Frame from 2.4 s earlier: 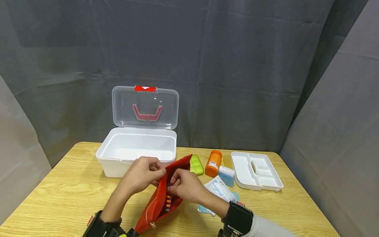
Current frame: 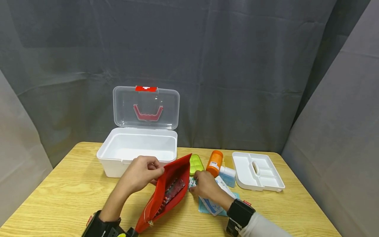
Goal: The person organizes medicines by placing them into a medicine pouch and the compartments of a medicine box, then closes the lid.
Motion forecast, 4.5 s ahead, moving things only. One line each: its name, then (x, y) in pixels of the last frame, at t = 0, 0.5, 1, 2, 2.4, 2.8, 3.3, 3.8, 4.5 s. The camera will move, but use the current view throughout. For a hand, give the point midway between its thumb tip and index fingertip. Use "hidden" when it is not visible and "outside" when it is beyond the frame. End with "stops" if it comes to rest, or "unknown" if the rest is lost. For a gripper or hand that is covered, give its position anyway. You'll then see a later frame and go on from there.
blister pack of green capsules: (192, 183) (193, 182) (195, 180) (200, 168) (202, 167) (203, 166) (200, 173) (182, 180) (171, 191)
right hand: (198, 183) (200, 182) (201, 176) (210, 166) (211, 163) (211, 163) (208, 170) (192, 178) (181, 184)

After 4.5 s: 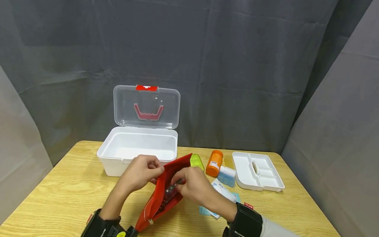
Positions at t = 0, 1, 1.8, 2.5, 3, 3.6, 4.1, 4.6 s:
blister pack of green capsules: (172, 190) (166, 200) (171, 194) (175, 191) stops
white surgical dressing packet: (221, 192) (221, 192) (221, 192) (221, 192) (221, 192) (216, 203) stops
right hand: (181, 184) (174, 192) (179, 180) (208, 176) (213, 186) (215, 191) (217, 190) (220, 187)

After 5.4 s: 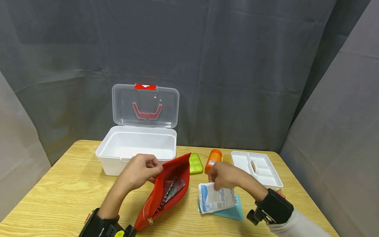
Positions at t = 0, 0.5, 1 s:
white surgical dressing packet: (217, 197) (206, 184) (192, 170)
right hand: (221, 184) (215, 174) (207, 163)

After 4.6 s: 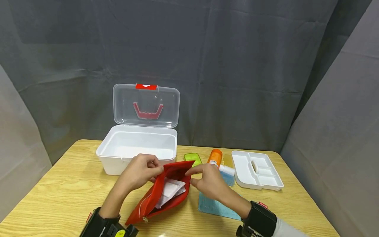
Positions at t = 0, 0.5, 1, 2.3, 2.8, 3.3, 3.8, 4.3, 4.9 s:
light blue flat packet: (217, 207) (217, 207) (219, 204) (217, 205) (221, 210) (219, 205) (201, 192) (188, 193) (179, 194)
left hand: (168, 169) (168, 169) (170, 171) (173, 175) (172, 174) (172, 174) (171, 174) (173, 174) (175, 175)
right hand: (195, 176) (214, 185) (225, 191) (224, 198) (227, 196) (225, 193) (217, 187) (204, 187) (191, 190)

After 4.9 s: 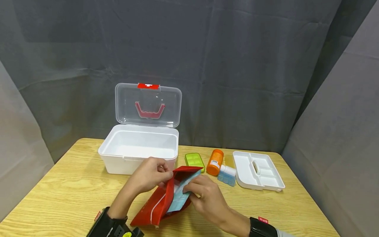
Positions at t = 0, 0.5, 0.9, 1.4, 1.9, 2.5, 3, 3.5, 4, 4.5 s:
light blue flat packet: (181, 193) (177, 197) (174, 201) (173, 203) (175, 197) (175, 192) stops
right hand: (192, 190) (186, 193) (184, 194) (185, 196) (190, 189) (203, 155) (202, 151) (199, 159) (197, 160) (197, 162)

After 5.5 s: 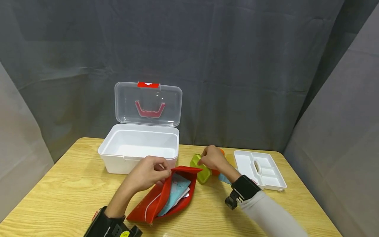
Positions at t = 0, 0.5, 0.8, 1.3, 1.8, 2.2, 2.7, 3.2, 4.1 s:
green plastic pill case: (201, 169) (210, 180) (210, 192) (204, 195) (183, 189) (176, 189) (167, 193) (167, 192) (173, 188)
right hand: (207, 162) (214, 173) (215, 184) (211, 188) (195, 189) (189, 191) (176, 189) (175, 188) (189, 175)

